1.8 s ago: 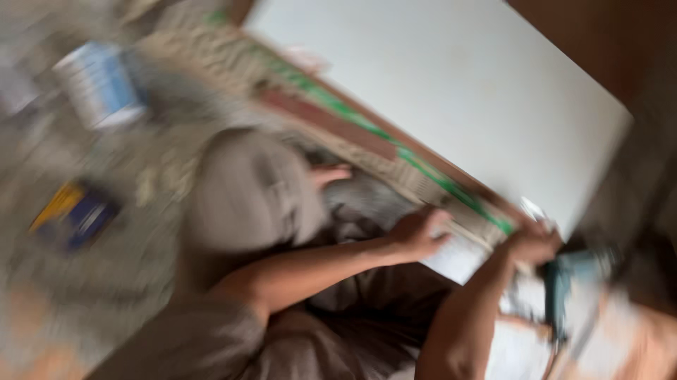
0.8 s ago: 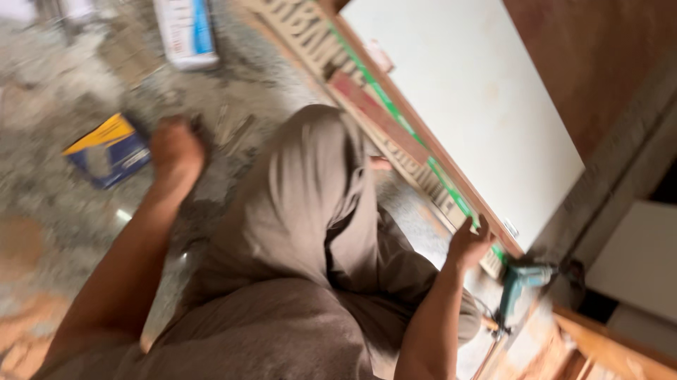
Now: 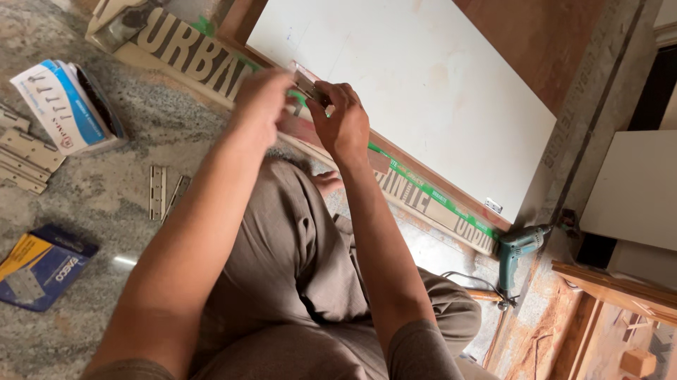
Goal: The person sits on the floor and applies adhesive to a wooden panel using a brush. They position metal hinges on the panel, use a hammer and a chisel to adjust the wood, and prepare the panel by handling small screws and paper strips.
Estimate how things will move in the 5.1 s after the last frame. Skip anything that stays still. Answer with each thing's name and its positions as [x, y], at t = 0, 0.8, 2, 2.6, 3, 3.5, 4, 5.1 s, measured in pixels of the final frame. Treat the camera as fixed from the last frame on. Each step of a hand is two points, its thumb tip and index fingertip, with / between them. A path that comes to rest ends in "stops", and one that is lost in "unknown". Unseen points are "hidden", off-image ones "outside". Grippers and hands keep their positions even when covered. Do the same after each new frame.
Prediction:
small steel hinge: [308, 85] [303, 75] [304, 75] [305, 78] [307, 77] [305, 76] [297, 74] [300, 81]
left hand: [288, 79]/[289, 87] [257, 50]/[255, 55] [284, 78]/[269, 59] [283, 87]/[276, 76] [288, 80]/[282, 79] [285, 84]/[281, 77] [280, 79]/[280, 62] [183, 246]/[173, 245]
right hand: [313, 102]/[321, 84] [300, 87]/[309, 81] [315, 91]/[336, 88] [314, 104]/[321, 92] [317, 100]/[323, 89] [314, 101]/[321, 87] [308, 101]/[313, 86] [333, 197]/[334, 179]

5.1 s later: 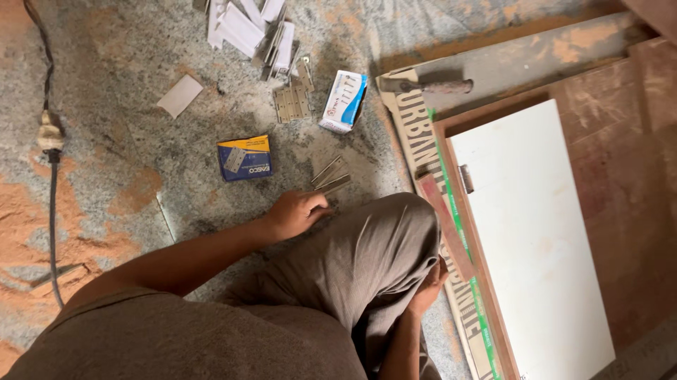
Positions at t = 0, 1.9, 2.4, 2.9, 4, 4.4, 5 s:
left hand: [329, 211]/[324, 205] [397, 287]/[400, 282] [375, 357]/[379, 349] outside [361, 359]/[343, 327] [361, 354]/[350, 330] [375, 330]/[366, 312]
right hand: [425, 266]/[435, 254] outside outside outside [428, 330]/[439, 330] [429, 329]/[431, 341] [431, 317]/[430, 333]

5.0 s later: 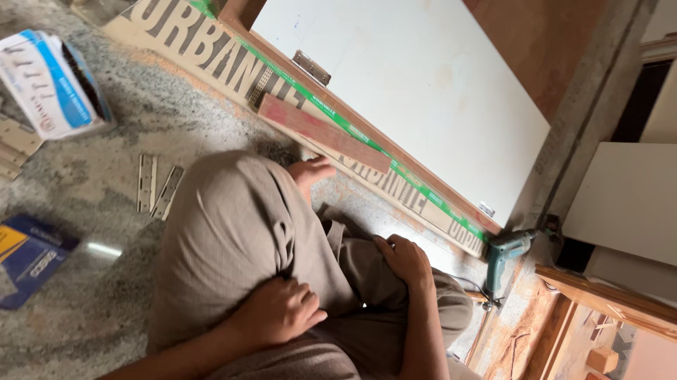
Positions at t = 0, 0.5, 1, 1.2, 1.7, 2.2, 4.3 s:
left hand: [324, 320]/[306, 310] [320, 307]/[304, 303] [327, 303]/[308, 293] [332, 308]/[315, 297] [291, 91]/[307, 15] [296, 75]/[294, 33] [285, 65]/[290, 36]
right hand: [378, 239]/[387, 247] [378, 231]/[387, 239] [378, 235]/[386, 239] [378, 236]/[386, 239] [379, 236]/[386, 239] [377, 229]/[383, 233] [373, 236]/[382, 231]

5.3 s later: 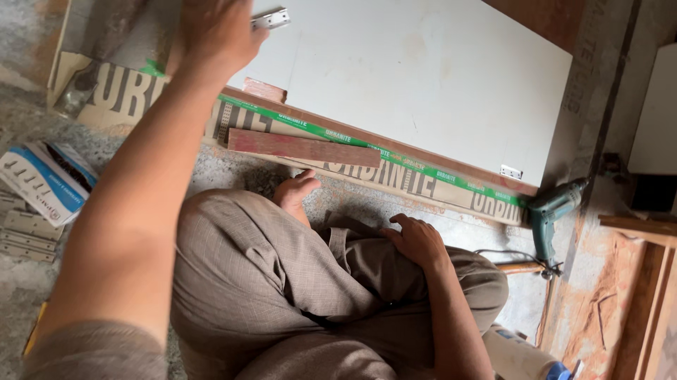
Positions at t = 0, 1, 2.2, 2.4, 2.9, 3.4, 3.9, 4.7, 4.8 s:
small steel hinge: [270, 19] [275, 45] stops
flat white paper wrapper: hidden outside outside [7, 379] outside outside stops
folded white paper wrapper: hidden hidden hidden hidden hidden outside outside [177, 298] [221, 315]
shiny steel hinge: hidden hidden hidden hidden hidden hidden hidden [219, 268] [273, 281]
left hand: [262, 38]/[248, 10] [156, 175]/[133, 169] outside [1, 358]/[3, 349] outside outside outside [140, 323]/[142, 299] [187, 332]/[193, 303]
right hand: [385, 230]/[394, 219] [387, 225]/[395, 211] [382, 233]/[393, 218] [379, 241]/[387, 225] [378, 240]/[384, 227] [381, 228]/[390, 217] [375, 234]/[383, 222] [304, 297]/[301, 260] [279, 314]/[274, 285]

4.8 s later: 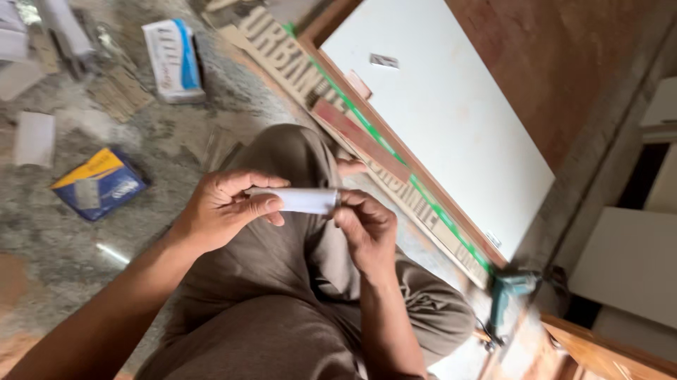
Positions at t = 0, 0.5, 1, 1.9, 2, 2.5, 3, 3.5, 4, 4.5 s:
folded white paper wrapper: [296, 199] [323, 222] [329, 224] [313, 212] [319, 216] [348, 228] [358, 238] [352, 244] [348, 265] [350, 263]
shiny steel hinge: [336, 199] [360, 214] [363, 223] [361, 206] [354, 211] [365, 206] stops
left hand: [269, 198]/[278, 181] [292, 222]/[310, 200] [294, 221]/[303, 214] [288, 211]/[287, 205] [295, 213]/[295, 206] [333, 227]/[333, 220] [353, 245]/[353, 226] [371, 258]/[370, 240] [368, 242]/[363, 239] [357, 238]/[346, 236]
right hand: [343, 217]/[341, 199] [372, 223]/[364, 224] [377, 229]/[371, 229] [388, 201]/[392, 201] [378, 222]/[373, 210] [362, 238]/[360, 235] [377, 242]/[371, 236] [360, 256]/[361, 250] [369, 254]/[369, 244] [368, 269]/[362, 260]

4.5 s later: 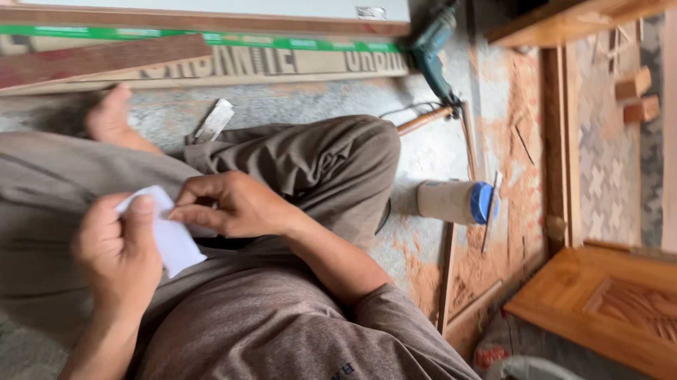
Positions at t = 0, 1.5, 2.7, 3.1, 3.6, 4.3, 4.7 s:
folded white paper wrapper: [167, 230] outside [24, 30] [110, 27] [126, 63] [137, 52] [153, 53]
left hand: [151, 198]/[148, 204] outside [47, 50]/[18, 37] [93, 19]/[94, 19] [109, 53]/[103, 62] [106, 41]/[64, 27] [144, 49]/[145, 41]
right hand: [178, 225]/[176, 217] [116, 184]/[128, 188] outside outside outside outside outside

